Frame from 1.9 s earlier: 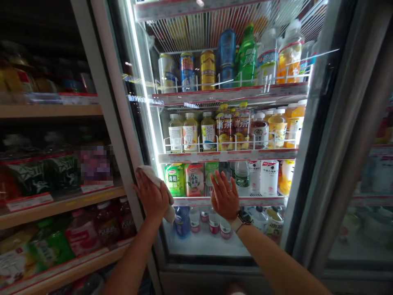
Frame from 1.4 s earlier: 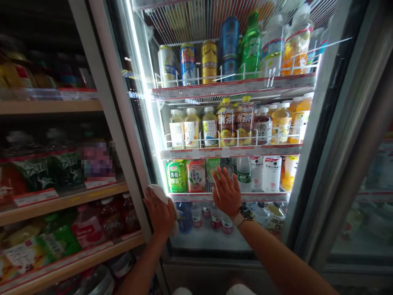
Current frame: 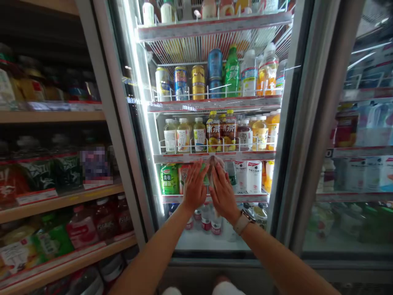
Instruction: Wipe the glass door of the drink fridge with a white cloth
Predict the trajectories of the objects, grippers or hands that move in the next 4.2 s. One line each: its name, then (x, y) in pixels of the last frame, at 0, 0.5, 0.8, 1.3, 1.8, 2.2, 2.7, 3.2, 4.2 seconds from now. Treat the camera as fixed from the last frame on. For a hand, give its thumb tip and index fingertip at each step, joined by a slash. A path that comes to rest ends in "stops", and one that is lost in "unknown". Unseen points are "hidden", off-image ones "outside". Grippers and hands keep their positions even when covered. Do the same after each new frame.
white cloth: (215, 168) (205, 190) (206, 198) (197, 169) (185, 201) (185, 155) (179, 191) (177, 162) (181, 161)
left hand: (202, 182)/(206, 165) (191, 182)/(189, 168) unknown
right hand: (210, 186)/(214, 168) (204, 200)/(195, 190) (210, 206)/(196, 200) (198, 174)/(185, 163) (190, 209)/(175, 205) (182, 156)/(169, 143) (183, 201)/(169, 194) (175, 167)/(163, 154) (180, 167)/(166, 153)

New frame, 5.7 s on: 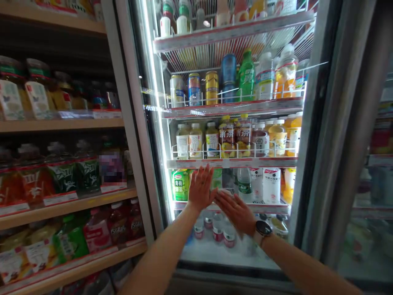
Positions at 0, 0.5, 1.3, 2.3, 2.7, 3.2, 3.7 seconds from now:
white cloth: (226, 199) (248, 169) (227, 197) (201, 186) (198, 183) (199, 184) (198, 212)
right hand: (228, 208)/(214, 200) (246, 171)/(233, 161) (232, 205)/(217, 198) (206, 188)/(192, 182) (204, 188)/(190, 183) (204, 188)/(190, 183) (201, 223)/(191, 220)

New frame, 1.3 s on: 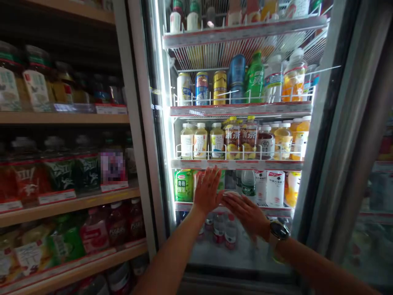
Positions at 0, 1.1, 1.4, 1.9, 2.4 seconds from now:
white cloth: (233, 199) (208, 187) (205, 185) (206, 185) (203, 214)
right hand: (238, 207)/(223, 201) (212, 189)/(198, 184) (210, 189)/(196, 184) (210, 190)/(196, 184) (206, 226)/(196, 222)

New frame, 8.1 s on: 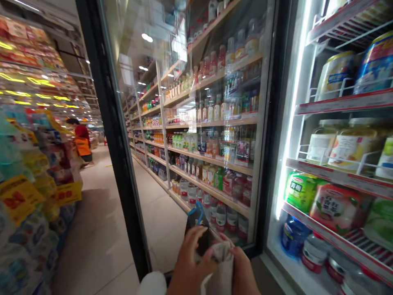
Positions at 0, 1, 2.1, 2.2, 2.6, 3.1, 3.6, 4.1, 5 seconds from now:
white cloth: (220, 266) (224, 156) (226, 185) (226, 181) (228, 162) (234, 172) (239, 189) (248, 168) (241, 162)
left hand: (208, 249)/(206, 230) (212, 167)/(211, 151) stops
right hand: (227, 250)/(220, 238) (218, 165)/(220, 150) (217, 196)/(221, 182) (218, 191)/(221, 177) (221, 170)/(225, 156) (230, 174)/(234, 161) (236, 190)/(242, 178) (246, 165)/(253, 153) (239, 158)/(246, 145)

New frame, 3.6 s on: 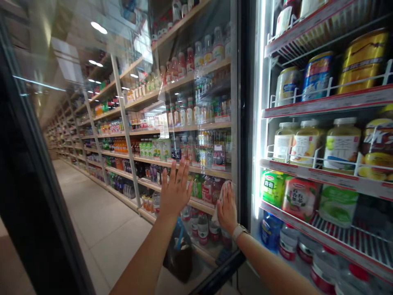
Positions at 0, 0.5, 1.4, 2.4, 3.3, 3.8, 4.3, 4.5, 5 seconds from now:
white cloth: (222, 199) (229, 174) (222, 169) (226, 170) (223, 173) (217, 169) (215, 157) (217, 160) (207, 156)
left hand: (192, 182)/(188, 164) (192, 182)/(189, 164) (192, 183)/(189, 164) (216, 173)/(217, 156) (219, 176)/(219, 158) (215, 178)/(224, 168) (218, 167)/(222, 150) (220, 173)/(225, 158) (205, 167)/(216, 153)
right hand: (219, 201)/(225, 187) (226, 171)/(232, 158) (220, 166)/(225, 151) (222, 170)/(226, 156) (222, 178)/(228, 164) (227, 163)/(230, 148) (223, 164)/(229, 150) (222, 173)/(228, 160) (215, 177)/(217, 161)

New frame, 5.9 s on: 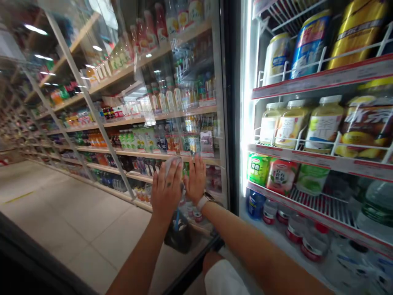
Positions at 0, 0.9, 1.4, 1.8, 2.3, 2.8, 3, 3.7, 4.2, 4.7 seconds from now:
white cloth: (173, 169) (177, 172) (176, 173) (181, 172) (176, 197) (176, 182) (174, 204) (176, 197) (173, 158) (176, 186)
left hand: (180, 181)/(181, 166) (183, 184)/(184, 168) (180, 183)/(183, 169) (179, 182)/(186, 167) (177, 203)/(185, 189) (177, 193)/(184, 179) (175, 210)/(184, 195) (179, 205)/(185, 191) (174, 169)/(179, 150) (175, 194)/(184, 179)

